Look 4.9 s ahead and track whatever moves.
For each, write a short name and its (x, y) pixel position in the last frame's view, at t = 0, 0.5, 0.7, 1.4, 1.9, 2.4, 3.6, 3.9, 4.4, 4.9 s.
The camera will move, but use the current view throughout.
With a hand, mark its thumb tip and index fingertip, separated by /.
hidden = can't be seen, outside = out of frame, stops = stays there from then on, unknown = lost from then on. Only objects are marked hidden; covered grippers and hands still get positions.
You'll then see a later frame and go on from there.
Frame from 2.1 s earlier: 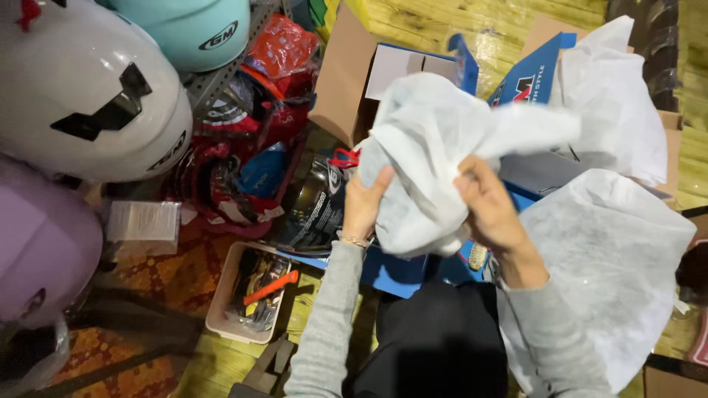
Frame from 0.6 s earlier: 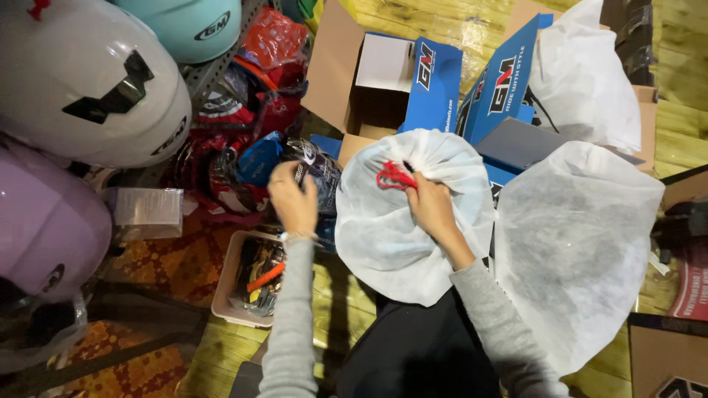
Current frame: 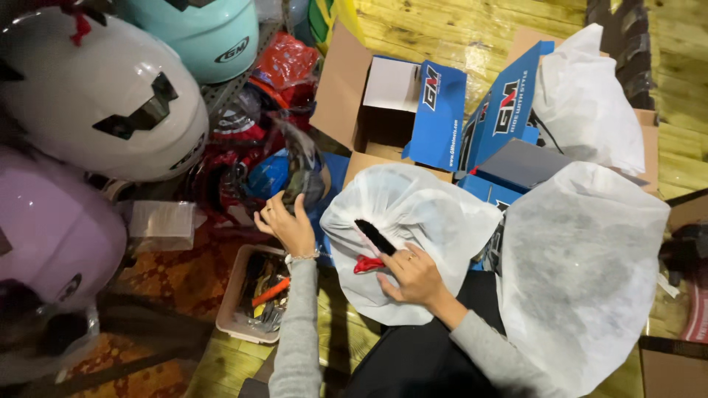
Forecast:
white drawstring helmet bag: (407, 238) (378, 227) (374, 220) (365, 228) (375, 231) (370, 234) (375, 241) stops
tinted visor with printed film: (302, 168) (296, 167) (311, 185) (406, 116) (460, 165) (456, 167) (466, 175) stops
left hand: (304, 198)/(287, 198) (303, 213)/(292, 216) (329, 230)/(329, 222) (374, 257)/(356, 218) (369, 254)/(364, 240) (360, 263)/(361, 259) (377, 258)/(381, 248) (378, 266)/(380, 260) (370, 287)/(366, 279) (377, 290)/(378, 280)
right hand: (378, 281)/(379, 261) (398, 223)/(396, 228) (374, 223)/(372, 220) (439, 141)/(460, 140) (471, 165)/(487, 171) (457, 170)/(467, 155) (446, 90)/(437, 91) (389, 172)/(392, 168) (382, 246)/(386, 243) (395, 246)/(398, 242)

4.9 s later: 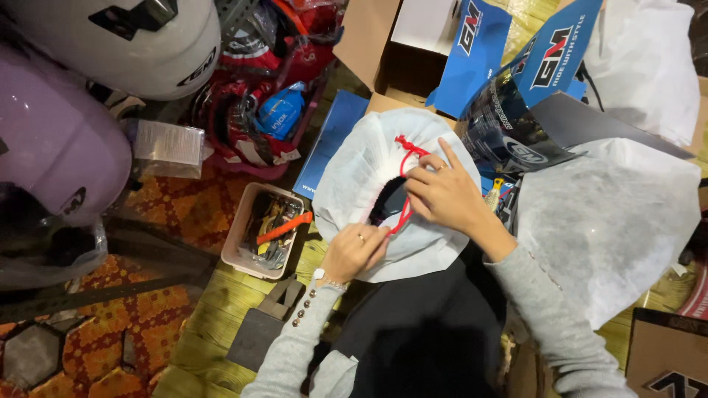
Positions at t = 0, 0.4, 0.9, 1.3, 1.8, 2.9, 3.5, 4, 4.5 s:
white drawstring helmet bag: (393, 195) (400, 188) (400, 184) (400, 188) (407, 188) (394, 171) (369, 166) (380, 174) (377, 189)
glossy black helmet: (389, 201) (394, 207) (403, 193) (403, 186) (402, 173) (402, 186) (417, 180) (449, 159) (410, 146)
left hand: (386, 244)/(389, 234) (402, 270)/(402, 261) (402, 270)/(401, 251) (381, 192)/(387, 183) (329, 177)/(332, 170) (380, 149)/(378, 128) (393, 138)/(395, 119) (400, 135)/(391, 131) (367, 123)/(369, 115)
right hand: (411, 201)/(415, 197) (401, 220)/(398, 215) (430, 164)/(422, 152) (409, 218)/(400, 204) (426, 176)/(429, 159) (418, 180)/(417, 154) (430, 146)/(430, 163) (457, 127)/(449, 121) (436, 127)/(433, 122)

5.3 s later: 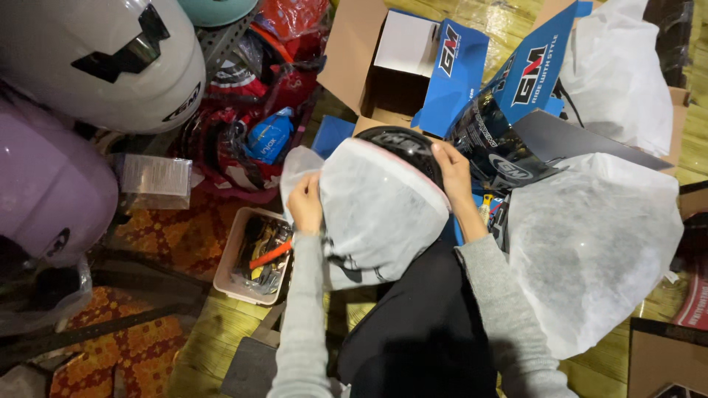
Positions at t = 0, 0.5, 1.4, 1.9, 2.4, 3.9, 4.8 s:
white drawstring helmet bag: (371, 212) (377, 204) (332, 212) (333, 213) (323, 209) (300, 190) (300, 190)
glossy black helmet: (400, 157) (412, 164) (398, 185) (400, 185) (399, 182) (399, 185) (362, 196)
left hand: (319, 176)/(320, 175) (342, 227)/(338, 206) (338, 227)/(338, 213) (335, 220)/(332, 198) (335, 202)/(342, 194) (400, 238)/(367, 211) (362, 185)/(348, 156)
right hand: (432, 149)/(427, 145) (455, 148)/(454, 138) (367, 227)/(372, 187) (370, 222)/(374, 185) (370, 218)/(375, 179) (460, 169)/(462, 167) (406, 184)/(412, 160)

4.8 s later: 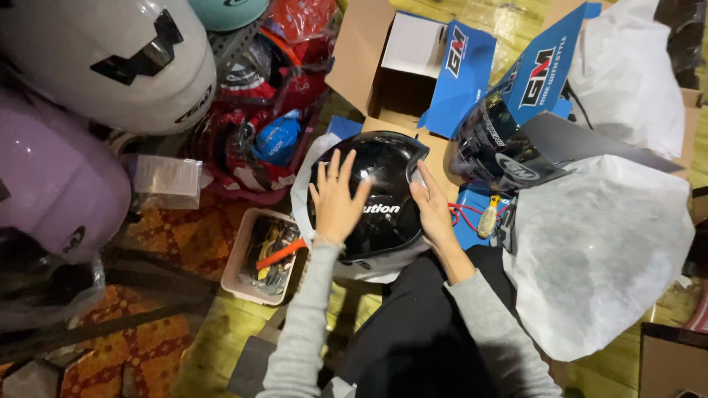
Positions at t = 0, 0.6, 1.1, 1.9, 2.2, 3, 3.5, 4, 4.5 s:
yellow-handled screwdriver: (488, 218) (488, 218) (485, 207) (498, 159) (411, 154) (371, 162) (367, 162) (374, 158) (371, 162)
small metal screw: (372, 175) (374, 182) (374, 182) (374, 182) (374, 182) (372, 192) stops
left hand: (370, 186)/(356, 157) (396, 197)/(370, 161) (392, 202)/(368, 166) (394, 210)/(374, 175) (394, 213)/(375, 178) (398, 214)/(375, 179) (400, 207)/(375, 177) (399, 208)/(374, 178) (399, 209)/(370, 183)
right hand: (415, 185)/(420, 161) (457, 199)/(461, 198) (452, 225)/(478, 214) (523, 161)/(540, 127) (435, 160)/(441, 130) (369, 167)/(405, 141) (402, 163)/(410, 158) (375, 175)/(409, 136) (362, 193)/(394, 133)

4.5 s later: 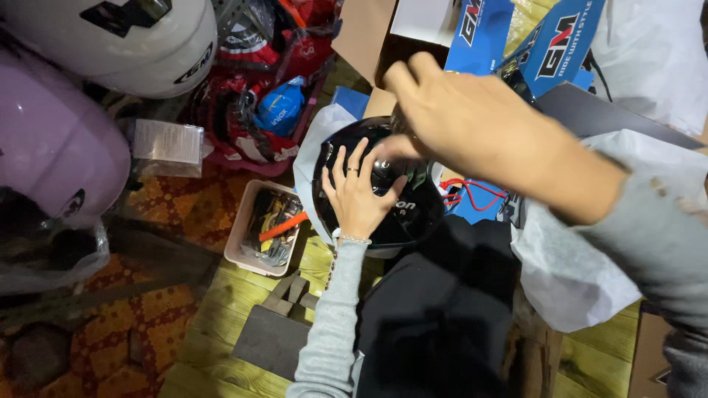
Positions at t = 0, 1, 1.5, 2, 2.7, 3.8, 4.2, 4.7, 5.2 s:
left hand: (406, 184)/(377, 156) (407, 183)/(382, 152) (407, 184)/(382, 155) (407, 186)/(392, 161) (385, 174)/(389, 167) (393, 173)/(390, 164) (394, 175)/(389, 167) (409, 182)/(388, 161) (405, 184)/(381, 152)
right hand: (372, 165)/(408, 101) (427, 133)/(392, 118) (448, 138)/(389, 146) (369, 155)/(428, 119) (402, 181)/(381, 114) (407, 154)/(390, 126) (396, 143)/(396, 132) (405, 145)/(376, 124) (393, 171)/(392, 154)

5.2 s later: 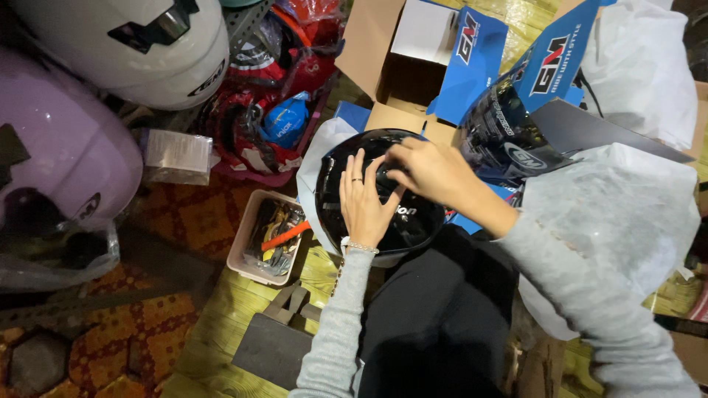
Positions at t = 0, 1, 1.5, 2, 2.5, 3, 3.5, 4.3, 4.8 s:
tinted visor with printed film: (503, 137) (503, 137) (503, 137) (503, 137) (503, 137) (502, 135) (487, 125) (454, 172) (444, 172)
left hand: (405, 195)/(383, 163) (412, 196)/(390, 161) (413, 197)/(390, 161) (413, 196)/(388, 162) (415, 194)/(388, 163) (413, 196)/(388, 165) (411, 201)/(371, 164) (399, 209)/(351, 175) (413, 208)/(361, 176)
right hand: (394, 181)/(393, 165) (465, 180)/(474, 176) (485, 205)/(488, 209) (444, 175)/(456, 166) (441, 175)/(448, 165) (481, 106)/(479, 105) (511, 105)/(511, 94) (456, 136)/(471, 149) (448, 141)/(466, 150)

